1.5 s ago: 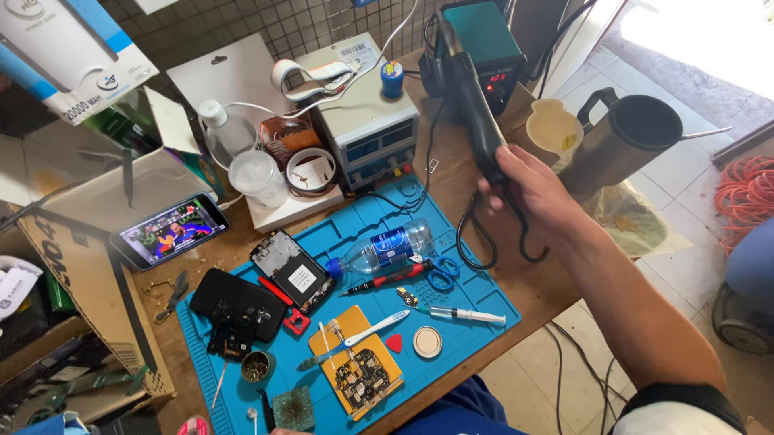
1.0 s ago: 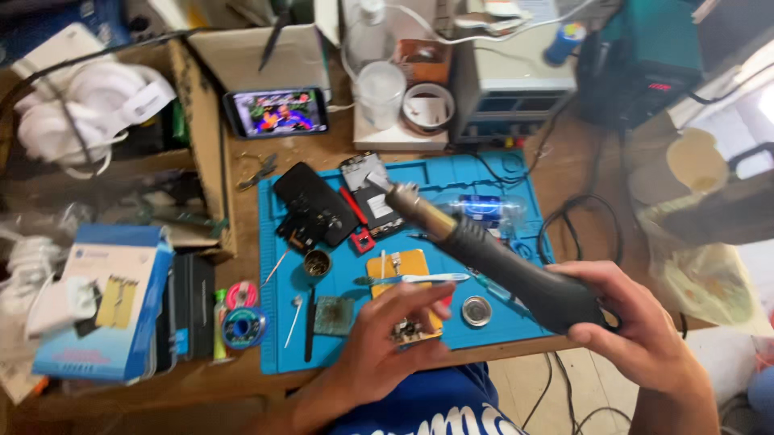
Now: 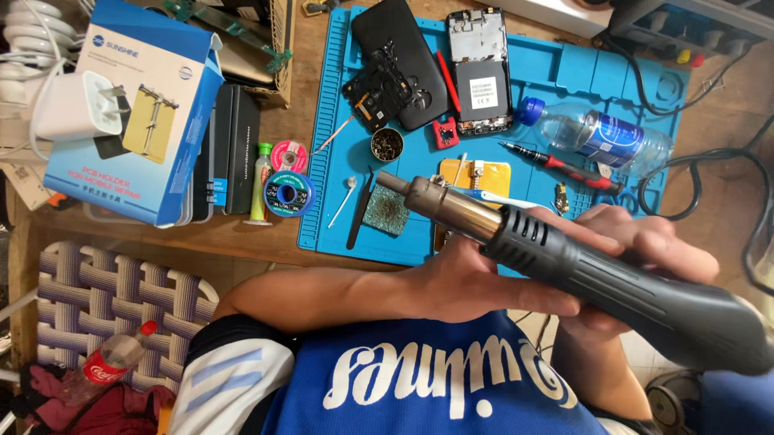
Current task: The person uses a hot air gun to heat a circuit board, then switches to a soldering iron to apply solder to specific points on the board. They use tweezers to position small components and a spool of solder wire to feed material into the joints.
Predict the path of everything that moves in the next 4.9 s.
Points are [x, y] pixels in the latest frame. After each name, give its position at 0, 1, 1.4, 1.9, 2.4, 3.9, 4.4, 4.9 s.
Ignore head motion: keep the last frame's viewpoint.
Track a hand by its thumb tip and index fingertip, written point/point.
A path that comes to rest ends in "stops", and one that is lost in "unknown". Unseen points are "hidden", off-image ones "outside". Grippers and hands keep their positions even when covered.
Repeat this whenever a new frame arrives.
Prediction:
black hot air gun: [574, 268] [660, 261] [652, 271] [644, 261] [634, 259] [626, 269] [620, 268] [619, 272]
black curved tweezers: [359, 210] [359, 210] [353, 210] [351, 210] [357, 189] hidden [430, 236] [431, 237]
left hand: [568, 307]/[606, 245] [369, 201]/[378, 178] [352, 209]/[365, 186] [347, 207]/[367, 189] [332, 193]/[363, 192] [436, 234]/[439, 225] stops
right hand: [600, 303]/[644, 243] [770, 360]/[726, 261] [758, 361]/[717, 266] [748, 347]/[707, 260] [739, 342]/[696, 251] [736, 351]/[685, 265] [729, 351]/[678, 262] [730, 353]/[675, 267]

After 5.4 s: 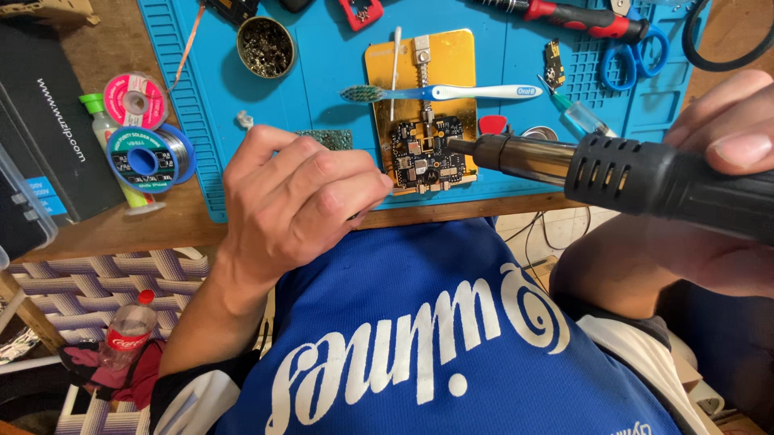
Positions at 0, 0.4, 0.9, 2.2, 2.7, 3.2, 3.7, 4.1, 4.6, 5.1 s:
black hot air gun: [631, 176] [624, 201] [620, 211] [577, 234] [584, 228] [589, 221] [583, 233] [586, 230] [700, 263] [723, 243]
left hand: [387, 163]/[378, 175] [369, 170]/[376, 174] [358, 183]/[362, 172] [366, 167]/[373, 172] [364, 172]/[371, 172] [360, 173]/[371, 171] [366, 172]/[369, 171] [366, 175]/[369, 169] [371, 174]/[371, 172] [375, 177]/[375, 172]
right hand: outside/[725, 159] outside/[678, 184] [763, 296]/outside [536, 258]/[617, 164] [531, 250]/[610, 163] [529, 254]/[603, 155] [507, 283]/[582, 162] [515, 280]/[576, 156] [516, 272]/[595, 155] [504, 251]/[563, 157]

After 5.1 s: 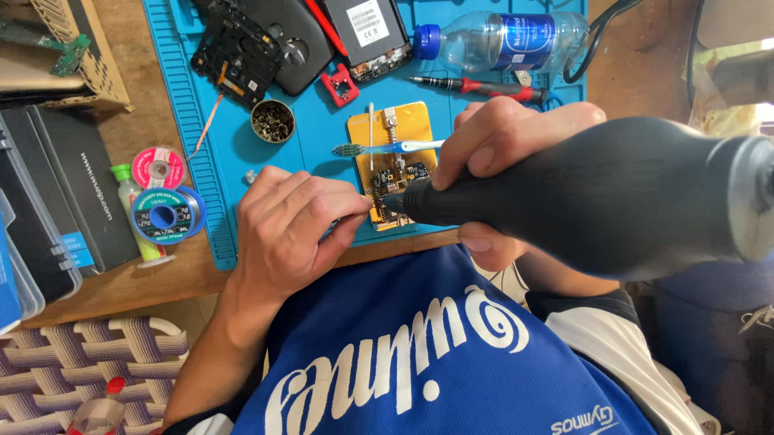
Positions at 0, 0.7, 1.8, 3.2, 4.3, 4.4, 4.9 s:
black hot air gun: [580, 197] [532, 194] [526, 196] [526, 198] [521, 195] stops
left hand: [364, 205]/[363, 201] [357, 203]/[359, 202] [356, 209]/[358, 204] [289, 215]/[303, 208] [233, 224]/[234, 211] [231, 225]/[237, 213] [240, 218]/[249, 206]
right hand: [462, 229]/[486, 162] [460, 222]/[499, 143] stops

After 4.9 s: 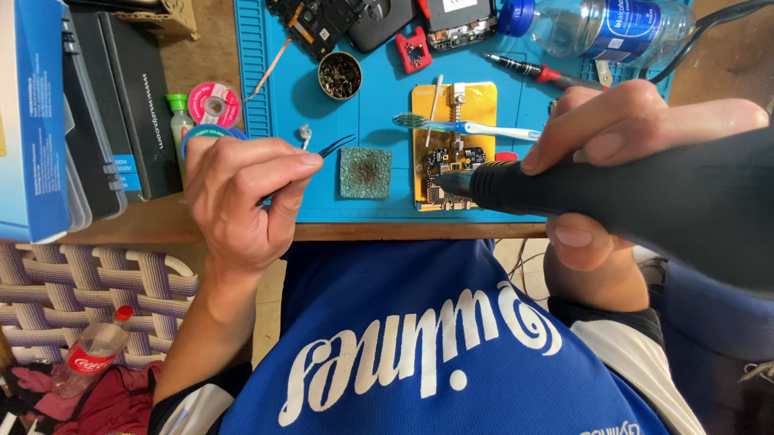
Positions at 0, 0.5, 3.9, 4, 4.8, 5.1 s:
black hot air gun: [629, 196] [627, 195] [664, 196] [664, 193] [629, 192] [633, 190]
black curved tweezers: [322, 155] [324, 156] hidden hidden [417, 188] [421, 184]
right hand: [563, 218]/[625, 142] [558, 224]/[619, 141] [570, 215]/[635, 140] [571, 213]/[635, 140] [589, 223]/[633, 140] [592, 223]/[635, 138]

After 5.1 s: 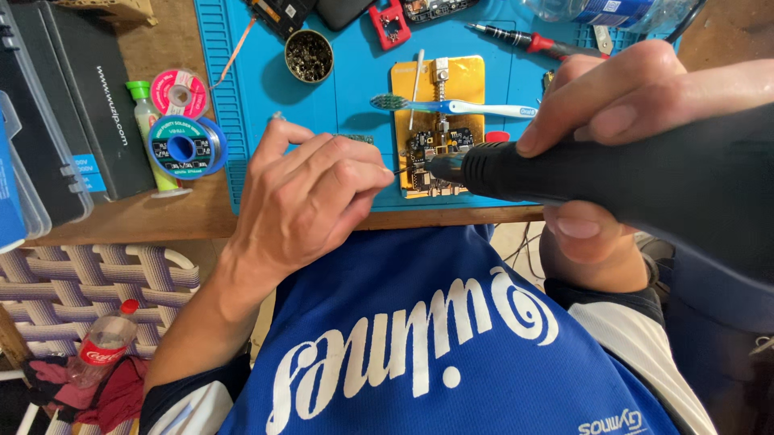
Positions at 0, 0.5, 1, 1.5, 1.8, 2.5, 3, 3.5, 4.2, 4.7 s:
left hand: [377, 166]/[383, 175] [373, 163]/[379, 168] [374, 168]/[378, 174] [374, 166]/[377, 172] [375, 168]/[380, 172] [371, 164]/[377, 172] [369, 164]/[379, 178] [377, 170]/[386, 186] [386, 178]/[394, 183] [392, 198]/[388, 186]
right hand: [570, 216]/[621, 115] [562, 216]/[614, 121] [565, 214]/[620, 121] [569, 218]/[618, 123] [559, 226]/[608, 122] [563, 218]/[610, 120] [573, 210]/[633, 115] [604, 206]/[649, 130] [616, 210]/[659, 117] [636, 211]/[663, 116]

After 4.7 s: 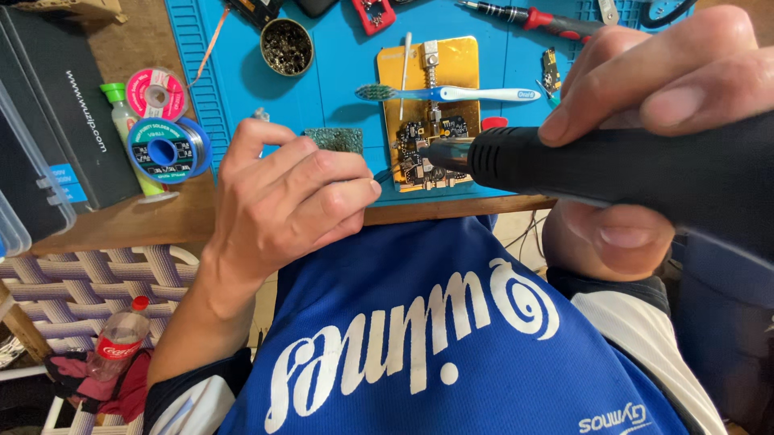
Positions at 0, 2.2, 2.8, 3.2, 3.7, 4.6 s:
black hot air gun: [623, 166] [716, 97] outside outside [576, 139] outside
black curved tweezers: [382, 176] [297, 133] [319, 137] stops
left hand: [375, 197]/[371, 185] [275, 157]/[281, 168] [388, 193]/[382, 186] [612, 224]/[612, 114] [600, 201]/[599, 89] [725, 303]/[725, 233]
right hand: [630, 218]/[664, 106] outside outside [767, 344]/outside [698, 368]/[683, 330] outside

